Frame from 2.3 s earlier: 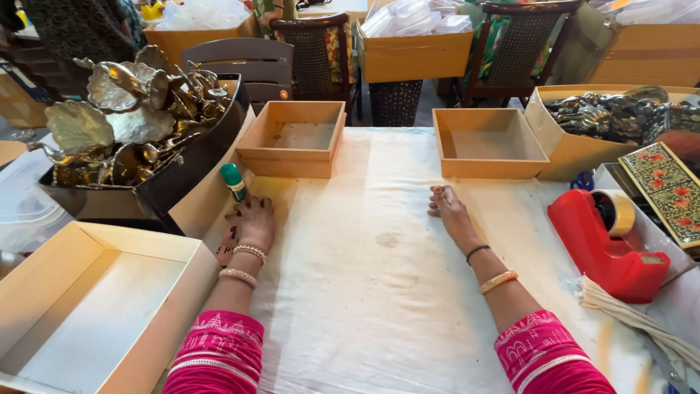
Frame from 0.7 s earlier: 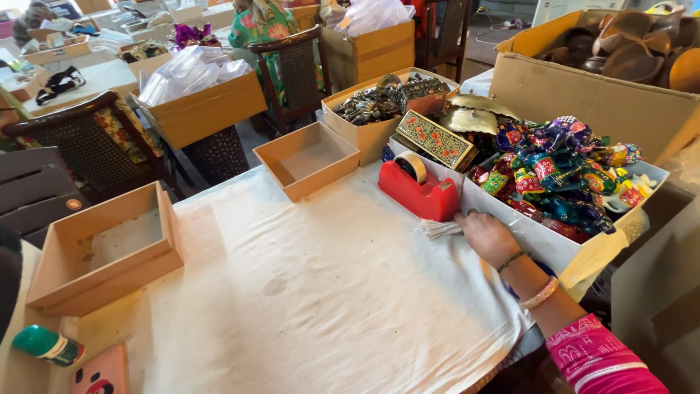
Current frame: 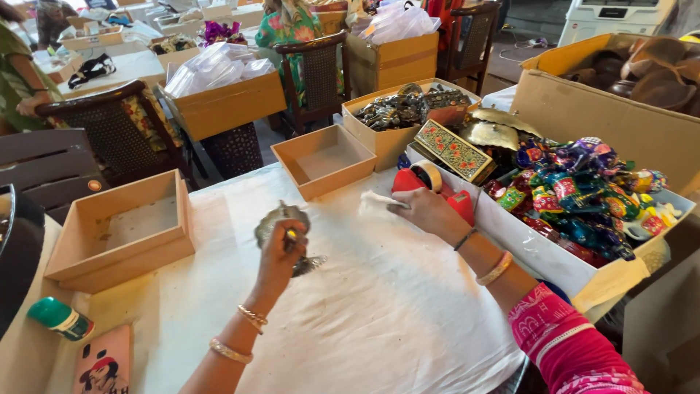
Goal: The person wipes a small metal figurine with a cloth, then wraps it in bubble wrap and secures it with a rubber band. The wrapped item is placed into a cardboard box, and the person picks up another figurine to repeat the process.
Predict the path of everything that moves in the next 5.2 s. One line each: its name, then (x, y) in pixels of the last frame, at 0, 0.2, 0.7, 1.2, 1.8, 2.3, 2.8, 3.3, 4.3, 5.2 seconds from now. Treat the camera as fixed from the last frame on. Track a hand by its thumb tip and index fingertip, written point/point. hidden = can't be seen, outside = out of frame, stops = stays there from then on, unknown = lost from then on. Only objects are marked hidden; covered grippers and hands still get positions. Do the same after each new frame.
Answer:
metal peacock figurine: (284, 233) (297, 236) (291, 246) (292, 234) (277, 246) (295, 239) (280, 245) (269, 245) (282, 252) (286, 247)
white wiping cloth: (378, 202) (356, 193) (293, 222) (319, 250) (302, 243) (319, 260) (302, 233) (326, 222) (344, 223) (344, 223)
left hand: (306, 243)/(301, 229) (314, 248)/(306, 233) (307, 257)/(294, 242) (296, 259)/(292, 234) (289, 252)/(271, 236) (298, 261)/(300, 249) (300, 256)/(277, 236) (279, 254)/(266, 235) (283, 256)/(282, 242) (291, 262)/(287, 246)
right hand: (390, 206)/(396, 204) (364, 201)/(363, 193) (313, 234)/(301, 229) (308, 227)/(294, 226) (299, 244)/(297, 234) (310, 212)/(290, 230) (296, 244)/(286, 218) (315, 235)/(307, 225) (297, 246)/(300, 259) (300, 253)/(295, 256)

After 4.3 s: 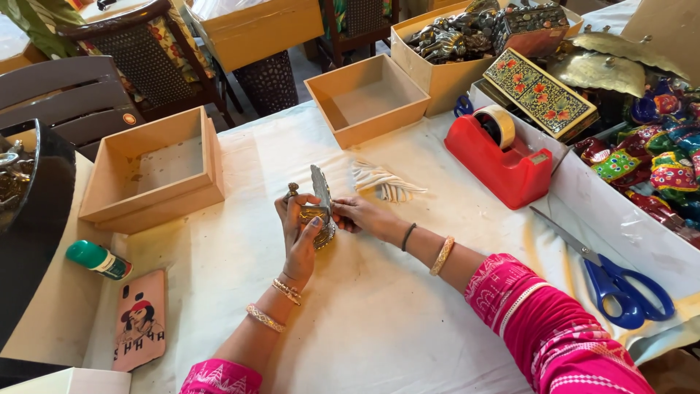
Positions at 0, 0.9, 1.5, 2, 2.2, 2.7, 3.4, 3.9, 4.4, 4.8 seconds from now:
metal peacock figurine: (316, 210) (320, 206) (331, 206) (329, 207) (334, 214) (326, 216) (309, 207) (309, 210) (313, 210) (307, 207)
left hand: (317, 218)/(315, 201) (325, 225)/(322, 206) (339, 236)/(335, 218) (329, 228)/(329, 207) (332, 219)/(333, 200) (330, 217)/(292, 183) (326, 215)/(278, 185) (324, 219)/(277, 188) (327, 221)/(282, 191) (315, 213)/(269, 188)
right hand: (332, 203)/(335, 217) (335, 211)/(330, 214) (346, 191)/(328, 202) (352, 182)/(328, 183) (346, 197)/(329, 164) (328, 198)/(322, 162) (333, 188)/(335, 191) (327, 212)/(332, 213) (331, 208)/(334, 220) (328, 214)/(326, 208)

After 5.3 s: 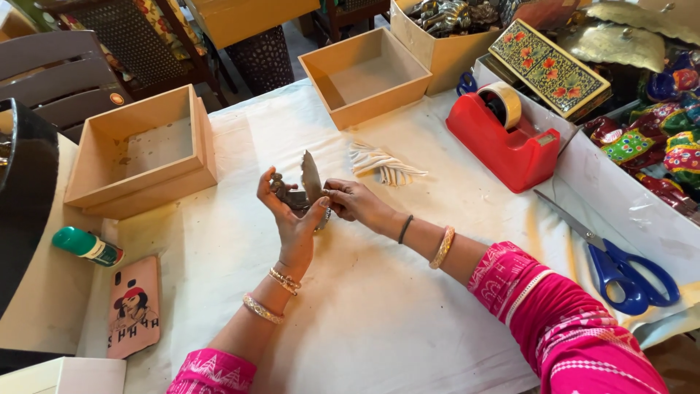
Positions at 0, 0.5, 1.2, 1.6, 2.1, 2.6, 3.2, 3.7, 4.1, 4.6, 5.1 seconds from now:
metal peacock figurine: (306, 192) (329, 191) (319, 181) (313, 181) (311, 173) (306, 185) (296, 177) (296, 177) (297, 178) (299, 183) (293, 186)
white wiping cloth: (384, 165) (384, 165) (384, 165) (384, 165) (384, 165) (384, 165) (384, 165) (384, 165) (384, 165) (384, 165) (351, 162)
left hand: (327, 200)/(273, 169) (321, 194)/(315, 180) (321, 202)/(316, 179) (321, 201)/(307, 185) (319, 188)/(300, 181) (314, 185)/(286, 176) (305, 189)/(269, 163) (296, 195)/(283, 170) (300, 194)/(282, 170) (316, 200)/(282, 176) (319, 186)/(275, 174)
right hand: (326, 190)/(329, 202) (341, 173)/(332, 171) (334, 161)/(324, 153) (328, 177)/(320, 155) (331, 181)/(324, 154) (332, 171)/(316, 168) (313, 194)/(311, 170) (321, 191)/(324, 178) (324, 193)/(320, 184) (317, 186)/(321, 196) (359, 178)/(350, 158)

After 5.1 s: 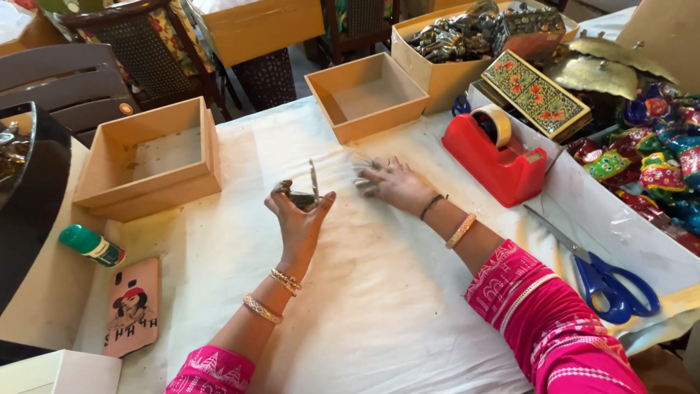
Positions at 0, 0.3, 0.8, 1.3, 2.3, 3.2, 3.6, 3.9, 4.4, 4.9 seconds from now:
metal peacock figurine: (307, 195) (307, 190) (325, 190) (325, 192) (323, 194) (322, 180) (317, 180) (318, 181) (326, 189) (324, 188)
white wiping cloth: (369, 172) (335, 157) (344, 170) (350, 155) (286, 188) (344, 183) (323, 209) (333, 234) (347, 217) (342, 227)
left hand: (333, 196)/(290, 182) (330, 187)/(291, 179) (337, 206)/(296, 169) (343, 218)/(296, 166) (339, 212)/(289, 170) (321, 199)/(290, 176) (308, 194)/(300, 183) (308, 195)/(301, 184) (311, 196)/(307, 182) (312, 197)/(305, 179)
right hand: (370, 189)/(361, 170) (350, 158)/(343, 159) (336, 179)/(339, 178) (365, 144)/(360, 143) (331, 195)/(313, 189) (358, 193)/(357, 187) (341, 216)/(339, 204) (339, 221)/(332, 218) (365, 195)/(359, 195) (348, 213)/(349, 209)

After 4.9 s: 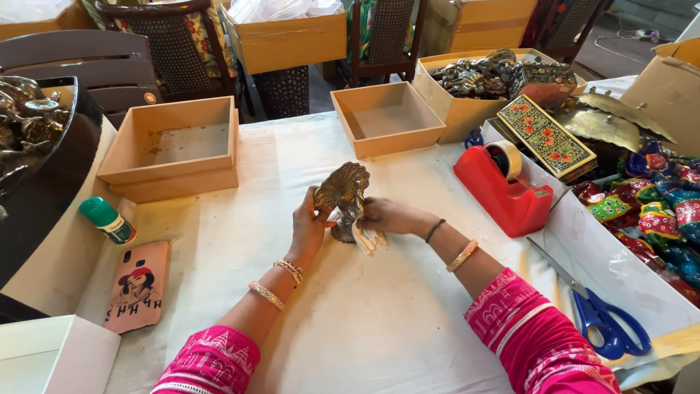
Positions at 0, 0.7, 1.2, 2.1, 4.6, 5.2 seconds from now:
metal peacock figurine: (345, 198) (343, 189) (344, 189) (344, 195) (406, 238) (406, 238)
white wiping cloth: (367, 235) (339, 203) (332, 211) (357, 223) (484, 216) (484, 216)
left hand: (332, 206)/(328, 188) (328, 209)/(325, 183) (324, 207)/(324, 189) (331, 207)/(325, 187) (459, 254)/(472, 249) outside
right hand: (362, 225)/(362, 222) (349, 216)/(339, 204) (349, 232)/(339, 222) (368, 222)/(362, 216) outside outside

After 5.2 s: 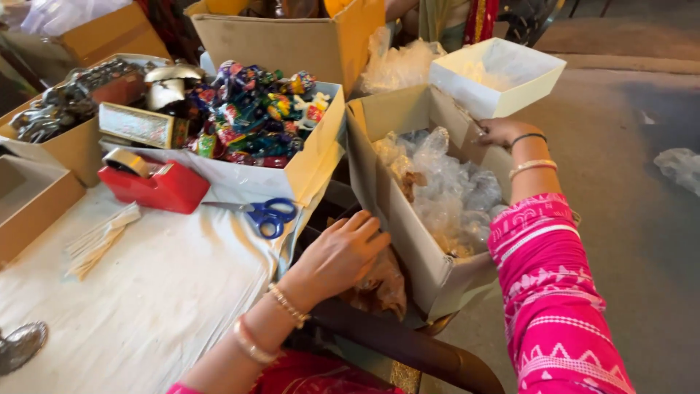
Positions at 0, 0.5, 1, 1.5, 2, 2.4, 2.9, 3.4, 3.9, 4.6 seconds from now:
clear plastic wrap piece: (435, 170) (435, 170) (435, 170) (435, 170) (440, 175) (437, 192) (468, 114) (443, 180) (450, 181) (462, 162)
cardboard box of plastic wrap: (429, 197) (459, 189) (459, 197) stops
left hand: (370, 256)/(378, 242) (398, 200)/(396, 192) (442, 224)/(451, 198) (445, 200)/(443, 197) (432, 206)/(440, 203) (418, 182)/(418, 157) (443, 253)/(448, 238) (416, 179)/(413, 157) (432, 167)/(418, 139) (454, 160)/(429, 147)
right hand: (477, 145)/(478, 126) (496, 128)/(506, 112) (518, 143)/(525, 124) (475, 158)/(470, 139) (456, 182)/(440, 159) (451, 187)/(435, 159) (475, 86)/(479, 76) (463, 139)/(457, 125) (442, 159)/(437, 145) (469, 96)/(463, 97)

